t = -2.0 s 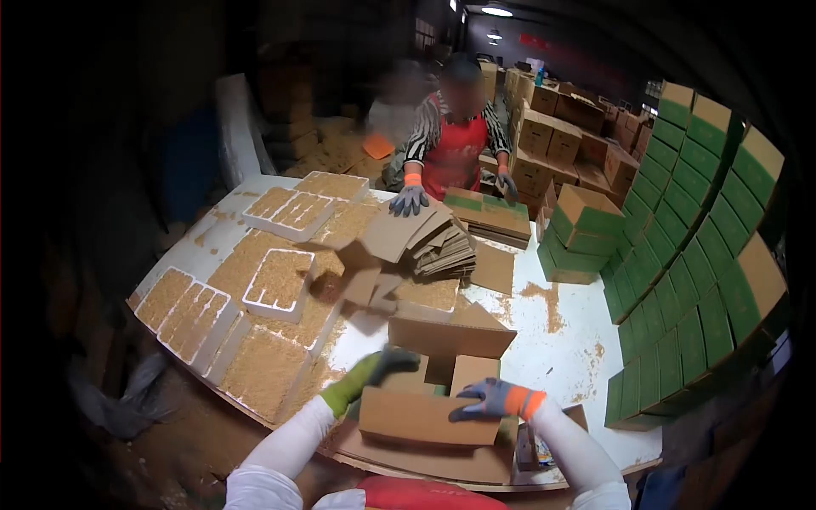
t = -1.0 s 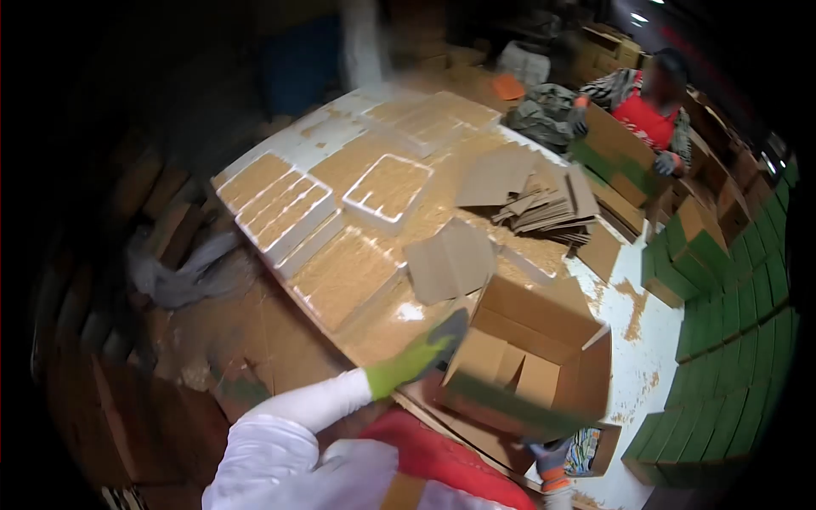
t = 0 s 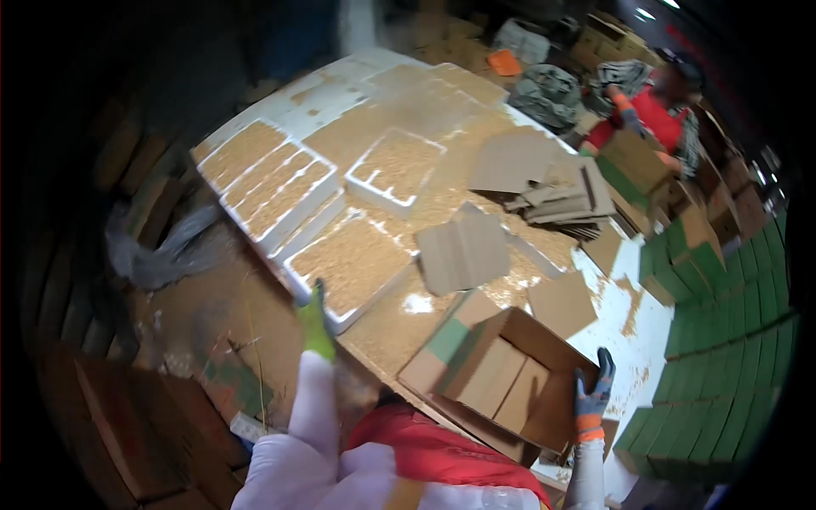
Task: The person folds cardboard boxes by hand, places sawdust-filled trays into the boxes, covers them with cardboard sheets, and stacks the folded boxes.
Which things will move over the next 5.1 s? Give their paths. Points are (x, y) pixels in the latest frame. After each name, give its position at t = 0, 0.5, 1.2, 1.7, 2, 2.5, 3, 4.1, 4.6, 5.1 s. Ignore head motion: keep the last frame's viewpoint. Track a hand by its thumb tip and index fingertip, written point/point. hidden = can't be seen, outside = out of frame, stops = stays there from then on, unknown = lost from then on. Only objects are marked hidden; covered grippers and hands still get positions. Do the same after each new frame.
green and brown cardboard box: (516, 382) (547, 443) (482, 375) (498, 352) (498, 349) (528, 389) (544, 390) stops
sawdust-filled white foam tray: (349, 265) (556, 357) (551, 392) (564, 380) (554, 383) (526, 388) (528, 390) (528, 390) (528, 390) hidden
creased brown cardboard sheet: (463, 251) (463, 251) (463, 251) (463, 251) (463, 251) (484, 256) (499, 277) (617, 338) (552, 393) (547, 394)
small colorful printed card: hidden hidden hidden hidden hidden hidden (612, 432) (621, 403) hidden hidden
left hand: (320, 281)/(312, 282) (506, 345)/(509, 322) (490, 354)/(494, 339) (492, 349)/(500, 332) (500, 347)/(504, 327) (461, 261)/(464, 219) (475, 257)/(484, 226) (582, 353)/(603, 347) (523, 428)/(540, 421) (513, 397)/(542, 373)
right hand: (581, 373)/(602, 351) (607, 403)/(609, 377) (590, 438)/(601, 418) (598, 425)/(612, 403) (596, 411)/(607, 392) (562, 413)/(571, 420) (605, 428)/(612, 426) (639, 354)/(645, 346) (627, 374)/(639, 358) (549, 421)/(561, 392)

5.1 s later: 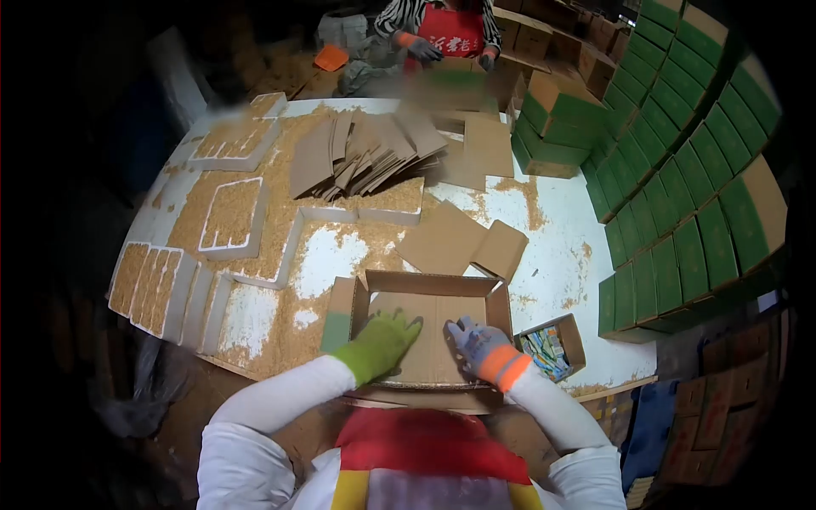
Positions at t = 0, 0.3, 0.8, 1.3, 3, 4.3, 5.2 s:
green and brown cardboard box: (431, 331) (428, 337) (451, 304) hidden (772, 199) stops
green and brown cardboard box: (338, 321) (338, 321) (338, 321) (338, 321) (453, 347) (524, 351) (592, 373)
creased brown cardboard sheet: (431, 338) (425, 335) (445, 313) hidden hidden hidden hidden
left hand: (397, 358)/(411, 321) (377, 349)/(376, 327) (402, 303)/(403, 285) (779, 154)/(759, 153) (316, 282)/(329, 256) (423, 349)/(439, 323) (534, 383)/(549, 364)
right hand: (458, 361)/(452, 328) (478, 349)/(479, 332) (496, 327)/(506, 306) unknown

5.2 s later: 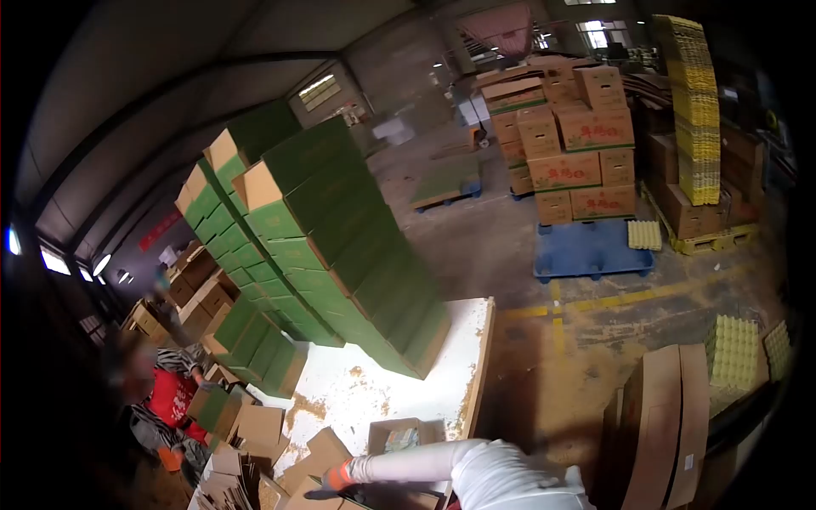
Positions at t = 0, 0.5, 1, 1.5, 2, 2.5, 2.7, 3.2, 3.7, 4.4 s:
green and brown cardboard box: (312, 478) (335, 493) outside outside outside outside outside outside outside outside
left hand: (325, 509)/(310, 497) (323, 509)/(316, 503) outside unknown
right hand: (311, 496)/(309, 476) (388, 504)/(363, 494) (349, 499)/(338, 487) (351, 472)/(330, 454) (346, 488)/(324, 467) (307, 499)/(284, 484) (291, 503)/(278, 492) outside/(293, 507) outside/(313, 498) outside

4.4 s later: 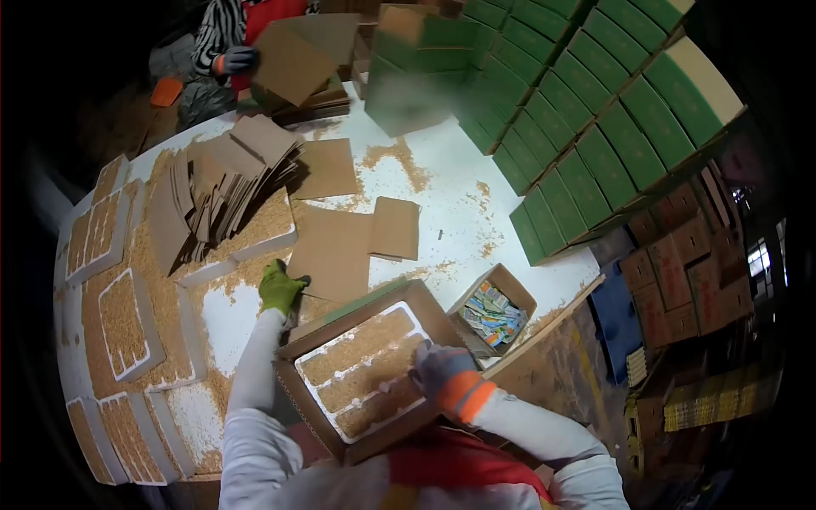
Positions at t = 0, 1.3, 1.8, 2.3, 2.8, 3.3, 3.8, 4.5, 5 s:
green and brown cardboard box: (372, 370) (418, 431) (418, 431) (357, 410) (442, 337) (703, 25) (702, 7) (722, 57) hidden
sawdust-filled white foam tray: (367, 370) (425, 404) hidden hidden hidden hidden hidden hidden hidden
brown cardboard sheet: (329, 252) (368, 352) (369, 382) (369, 386) (390, 338) hidden hidden hidden hidden
left hand: (305, 281)/(283, 266) (375, 433)/(391, 416) (372, 450)/(375, 427) (358, 419)/(345, 394) (338, 332)/(327, 306) (696, 48)/(675, 33) (711, 64)/(691, 35) (724, 100)/(703, 94) (698, 115)/(670, 120)
right hand: (415, 375)/(422, 352) (477, 360)/(474, 338) (409, 372)/(395, 357) (412, 368)/(405, 336) (464, 316)/(452, 286) (739, 144)/(739, 139) (713, 120)/(706, 111) (726, 131)/(714, 120) (704, 120)/(698, 113)

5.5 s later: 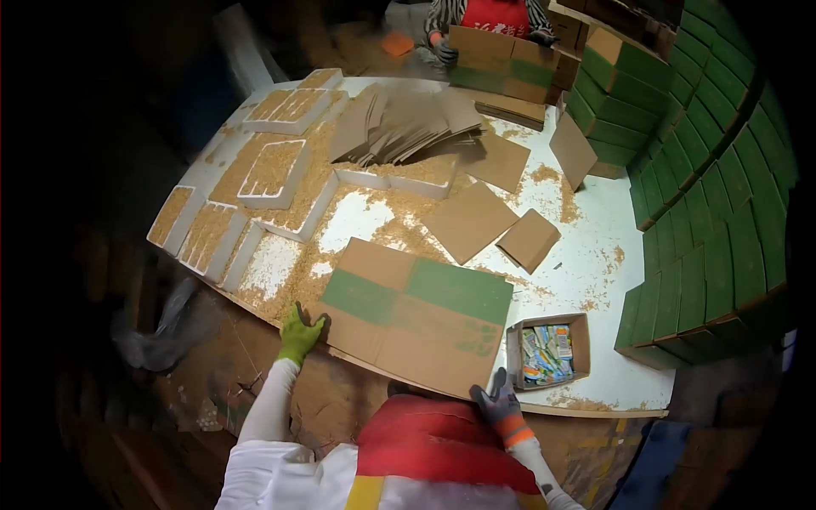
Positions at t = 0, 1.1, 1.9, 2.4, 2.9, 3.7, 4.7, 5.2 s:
green and brown cardboard box: (414, 319) (353, 271) (338, 250) (363, 265) (374, 266) (367, 236) (376, 289) (353, 276)
sawdust-filled white foam tray: (208, 237) (208, 237) (208, 237) (208, 237) (208, 237) (208, 237) (210, 228) (221, 219)
left hand: (328, 318)/(302, 302) (314, 254)/(327, 218) (342, 329)/(353, 299) (334, 300)/(355, 272) (344, 256)/(360, 239) (290, 265)/(291, 213) (196, 239)/(195, 265) (191, 239)/(208, 231)
right hand: (481, 387)/(499, 372) (387, 300)/(409, 278) (362, 216)/(376, 199) (363, 208)/(383, 166) (374, 273)/(383, 245) (440, 318)/(451, 301) (429, 270)/(443, 238) (403, 248)/(408, 223)

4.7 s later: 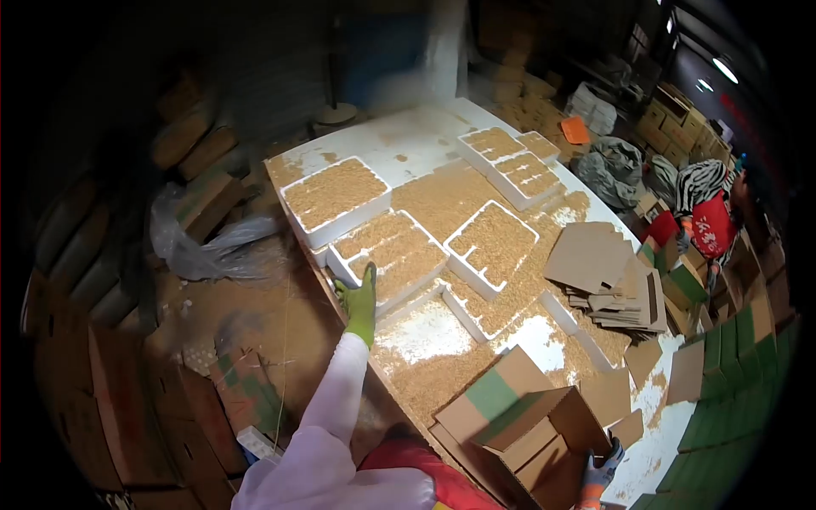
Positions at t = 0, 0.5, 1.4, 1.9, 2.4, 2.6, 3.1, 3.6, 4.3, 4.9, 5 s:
green and brown cardboard box: (542, 446) (562, 455) (561, 458) (543, 454) (535, 465) (535, 465) (535, 465) (535, 465) (549, 459) (542, 436) (564, 435)
sawdust-filled white foam tray: (388, 256) (453, 304) (568, 459) (544, 456) (542, 469) (542, 469) (542, 469) (542, 469) hidden hidden hidden
brown cardboard sheet: (607, 395) (607, 395) (607, 395) (607, 395) (605, 396) (612, 391) (624, 403) (594, 450) (558, 470) (543, 445) (566, 447)
left hand: (369, 264)/(335, 278) (416, 318)/(434, 310) (529, 445)/(546, 414) (605, 395)/(611, 379) (591, 403)/(597, 377) (597, 388)/(606, 366) (610, 392)/(624, 383) (552, 478)/(566, 480) (520, 426)/(533, 405) (537, 432)/(529, 422) (564, 429)/(561, 426)
right hand: (590, 455)/(617, 439) (610, 452)/(629, 440) (598, 476)/(602, 470) (561, 473)/(566, 471) outside outside outside (581, 499)/(594, 492) (602, 499)/(613, 488) (567, 479)/(570, 474) (594, 484)/(595, 473)

